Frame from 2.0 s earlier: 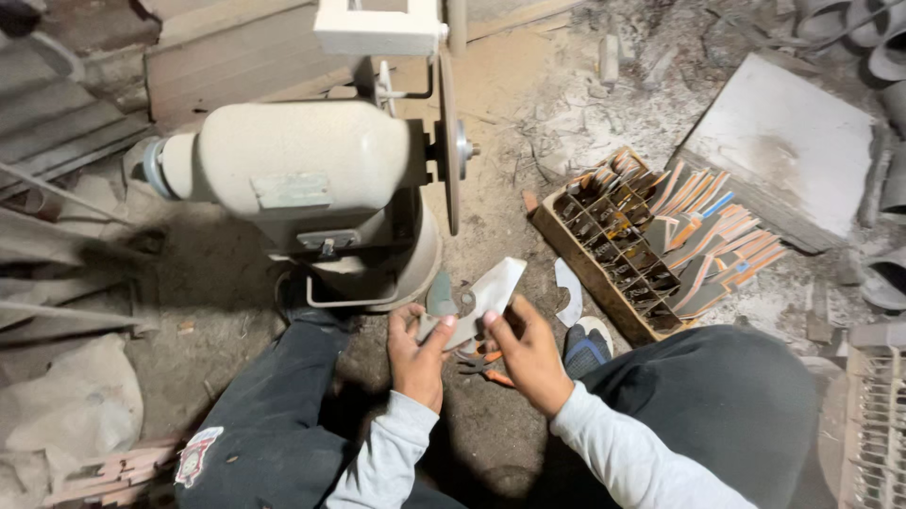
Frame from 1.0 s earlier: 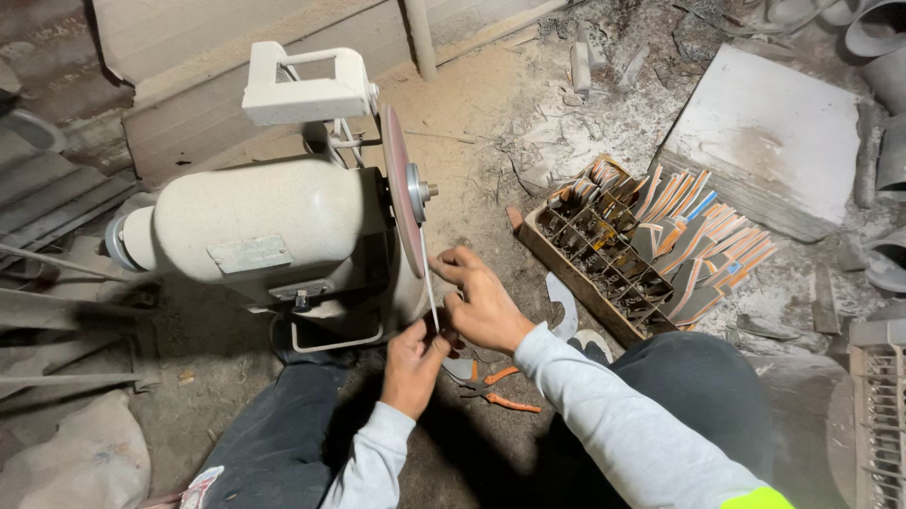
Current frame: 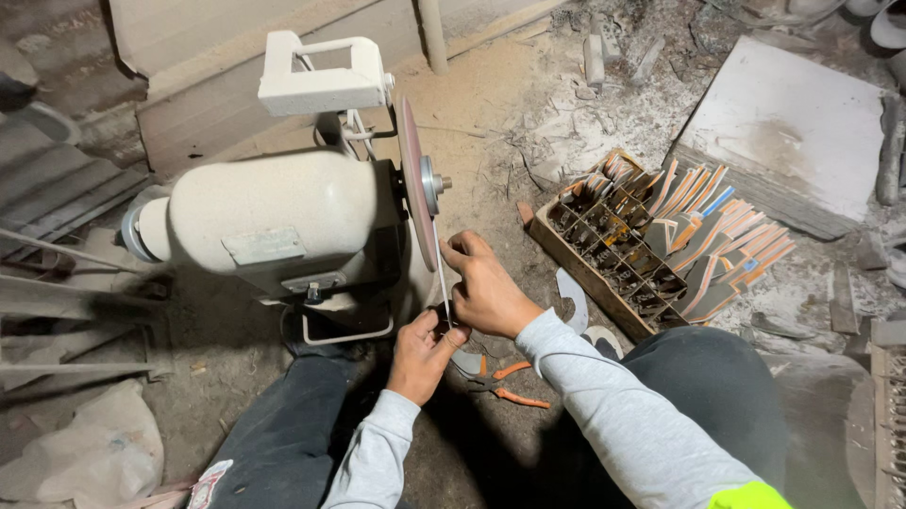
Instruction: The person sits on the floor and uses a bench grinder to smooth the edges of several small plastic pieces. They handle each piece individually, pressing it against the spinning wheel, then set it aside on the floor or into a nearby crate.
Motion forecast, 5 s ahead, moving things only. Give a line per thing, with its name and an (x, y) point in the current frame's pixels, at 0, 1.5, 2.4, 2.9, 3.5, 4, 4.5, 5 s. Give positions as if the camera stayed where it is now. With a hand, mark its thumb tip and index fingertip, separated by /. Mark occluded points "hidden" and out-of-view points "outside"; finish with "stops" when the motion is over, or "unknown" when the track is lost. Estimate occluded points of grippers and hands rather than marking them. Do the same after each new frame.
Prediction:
light grey curved plastic piece: (442, 274) (466, 303) (468, 324) (463, 321) (444, 277) (454, 297) (460, 304) (443, 278)
left hand: (465, 331)/(463, 325) (475, 372)/(457, 336) (504, 402)/(485, 380) (477, 349)/(450, 299) (450, 296)/(461, 289) (466, 343)/(452, 308) (471, 352)/(449, 315) (455, 305)/(461, 294)
right hand: (464, 286)/(440, 245) (492, 324)/(461, 289) (500, 385)/(469, 330) (493, 298)/(488, 285) (465, 276)/(443, 237) (481, 304)/(464, 275) (488, 299)/(466, 282) (468, 276)/(440, 240)

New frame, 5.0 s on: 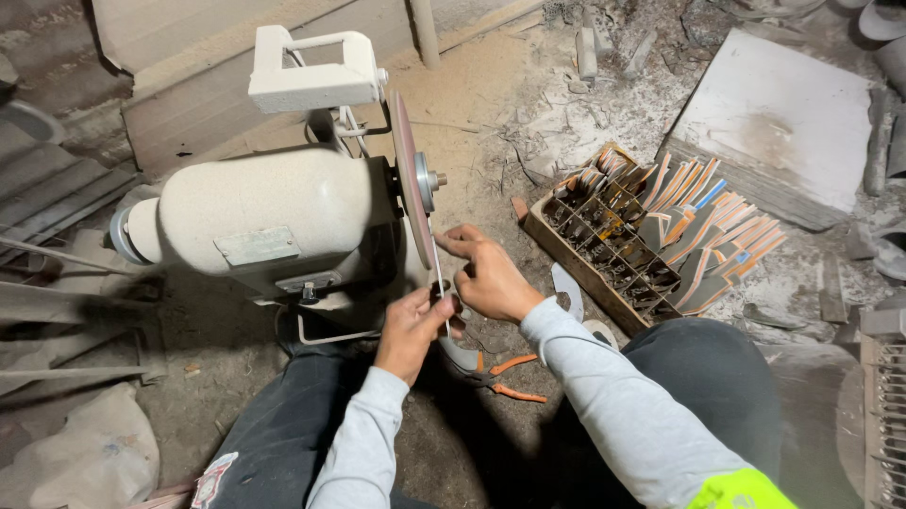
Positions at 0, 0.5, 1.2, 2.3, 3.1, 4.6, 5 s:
light grey curved plastic piece: (439, 277) (462, 297) (434, 257) (434, 253) (497, 362) (537, 378) (537, 378)
blue and grey-green curved plastic piece: (431, 321) (431, 321) (431, 321) (431, 321) (431, 321) (424, 317) (454, 396)
left hand: (451, 304)/(457, 293) (480, 354)/(433, 313) (452, 292)/(457, 275) (454, 301)/(459, 290) (446, 379)/(419, 343) (434, 381)/(411, 345) (480, 386)/(457, 330)
right hand: (463, 275)/(435, 239) (498, 302)/(506, 292) (459, 267)/(436, 225) (458, 261)/(436, 218) (513, 367)/(512, 356) (469, 353)/(474, 345) (508, 310)/(487, 304)

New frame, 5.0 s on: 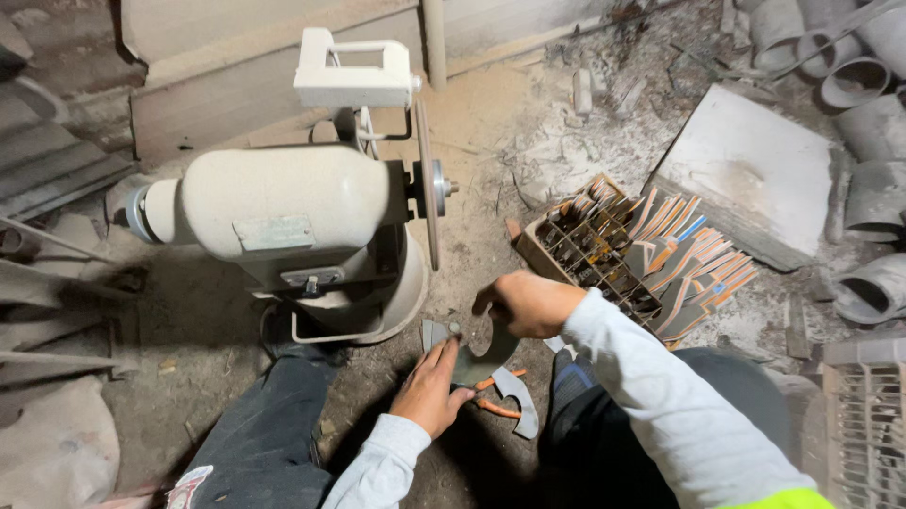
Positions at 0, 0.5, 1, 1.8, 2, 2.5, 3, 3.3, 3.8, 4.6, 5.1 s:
blue and grey-green curved plastic piece: (488, 353) (473, 254) (483, 290) (478, 247) (492, 294) (474, 234) (495, 291) (479, 255) (485, 239) (504, 288) (472, 240)
left hand: (471, 393)/(452, 336) (454, 313)/(461, 307) (468, 362)/(451, 326) (461, 317)/(462, 321) (464, 370)/(442, 328) (455, 291)/(455, 301) (476, 374)/(473, 348) (465, 326)/(464, 331) (457, 314)/(460, 321) (485, 352)/(458, 305) (443, 277)/(456, 280)
right hand: (504, 319)/(484, 313) (469, 270)/(446, 232) (487, 301)/(463, 279) (470, 277)/(447, 241) (498, 321)/(472, 291) (467, 258)/(447, 219) (498, 319)/(464, 284) (481, 297)/(457, 251) (474, 290)/(450, 240) (497, 283)/(496, 265) (463, 268)/(446, 228)

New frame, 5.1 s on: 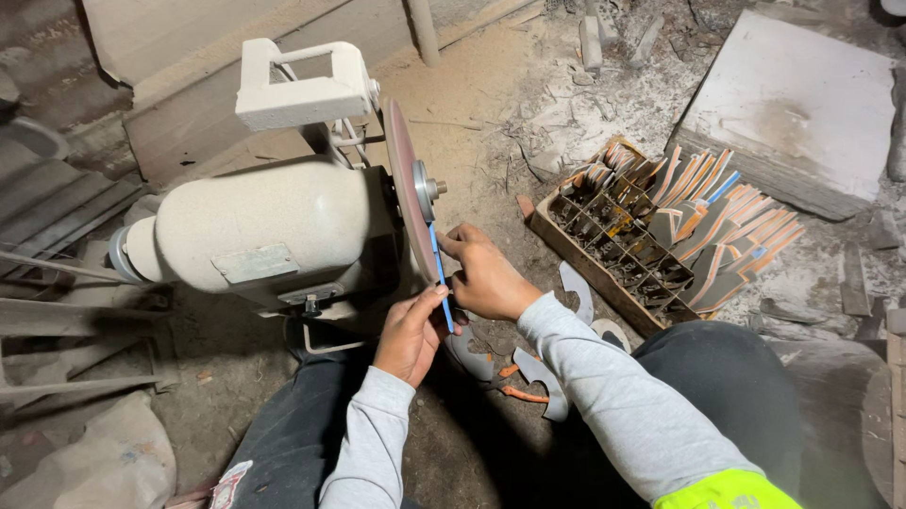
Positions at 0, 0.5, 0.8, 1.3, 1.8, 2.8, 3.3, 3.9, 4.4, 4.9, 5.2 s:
blue and grey-green curved plastic piece: (440, 277) (460, 323) (442, 282) (459, 336) (436, 276) (471, 284) (436, 260) (468, 302) (446, 292) (458, 337) (472, 291)
left hand: (437, 290)/(452, 291) (472, 361)/(464, 332) (439, 297)/(454, 300) (474, 376)/(463, 343) (432, 289)/(448, 291) (479, 344)/(469, 316) (446, 283)/(459, 282) (473, 364)/(461, 332) (475, 350)/(470, 332) (466, 367)/(460, 351) (476, 353)/(468, 323)
right hand: (459, 276)/(436, 234) (497, 332)/(465, 308) (461, 282)/(434, 242) (505, 345)/(470, 319) (455, 282)/(428, 238) (473, 306)/(487, 280) (462, 268)/(435, 221) (512, 333)/(482, 288) (487, 316)/(449, 273) (493, 360)/(480, 339) (476, 298)/(477, 284)

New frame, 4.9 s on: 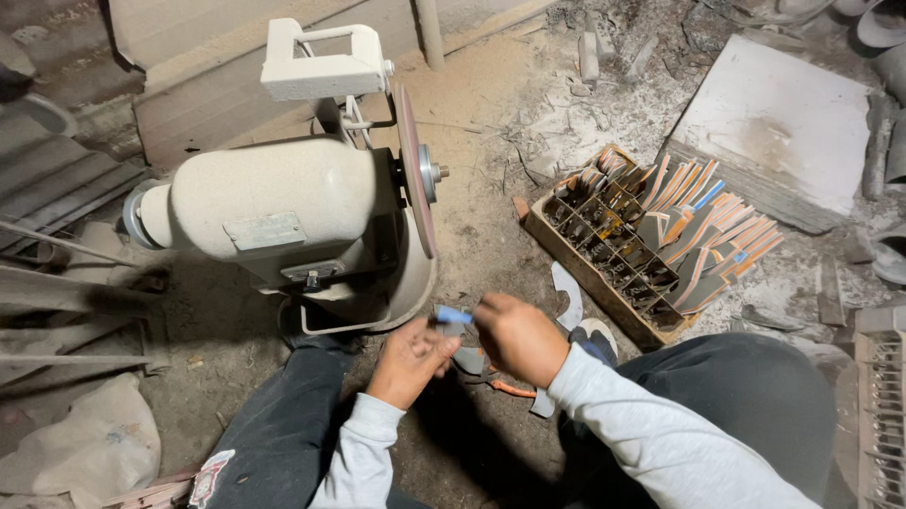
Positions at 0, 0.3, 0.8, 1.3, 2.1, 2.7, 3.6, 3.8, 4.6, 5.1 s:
blue and grey-green curved plastic piece: (453, 315) (468, 273) (440, 252) (456, 277) (465, 304) (435, 240) (468, 297) (464, 282) (443, 263) (442, 257)
left hand: (459, 343)/(453, 331) (469, 333)/(462, 305) (455, 299)/(461, 286) (462, 339)/(445, 306) (460, 366)/(452, 326) (447, 276)/(449, 259) (475, 334)/(451, 286) (468, 330)/(451, 290) (460, 324)/(463, 307) (454, 299)/(462, 289)
right hand: (485, 336)/(474, 316) (472, 277)/(473, 266) (468, 268)/(438, 224) (477, 281)/(454, 264) (481, 330)/(464, 313) (453, 256)/(437, 214) (489, 282)/(479, 262) (480, 266)/(470, 237) (463, 290)/(444, 257) (460, 261)/(444, 229)

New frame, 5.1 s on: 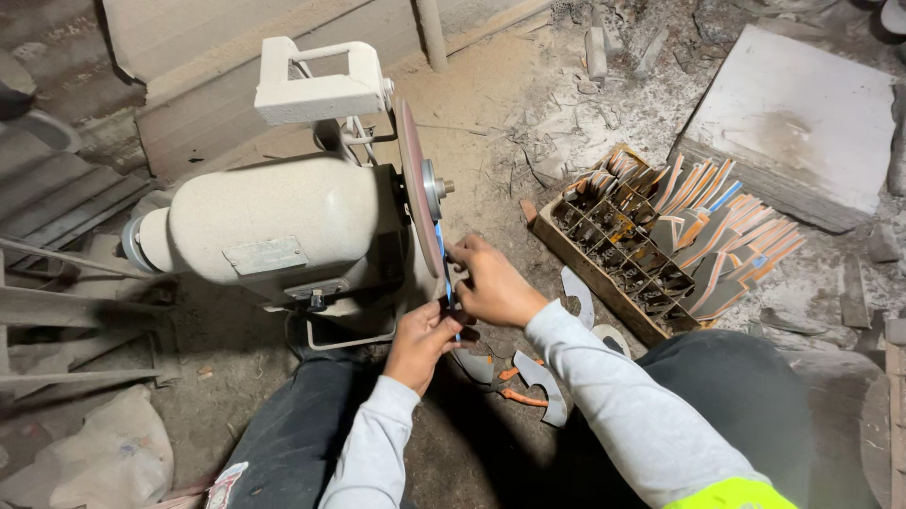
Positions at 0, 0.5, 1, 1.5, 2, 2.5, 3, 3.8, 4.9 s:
blue and grey-green curved plastic piece: (446, 276) (454, 316) (468, 325) (527, 356) (541, 384) stops
grey curved plastic piece: (474, 365) (474, 365) (474, 365) (474, 365) (474, 365) (430, 368) (487, 298) (459, 342) (484, 317)
left hand: (459, 320)/(467, 307) (445, 362)/(420, 322) (452, 363)/(442, 318) (458, 377)/(436, 331) (456, 379)/(437, 341) (453, 375)/(432, 335) (474, 336)/(478, 327) (470, 364)/(448, 331) (471, 361)/(455, 323)
right hand: (464, 282)/(446, 247) (508, 316)/(492, 307) (501, 301)/(489, 301) (537, 349)/(542, 344) (476, 379)/(481, 355) (508, 317)/(496, 311) (470, 278)/(463, 245) (505, 317)/(475, 288) (506, 319)/(480, 274)

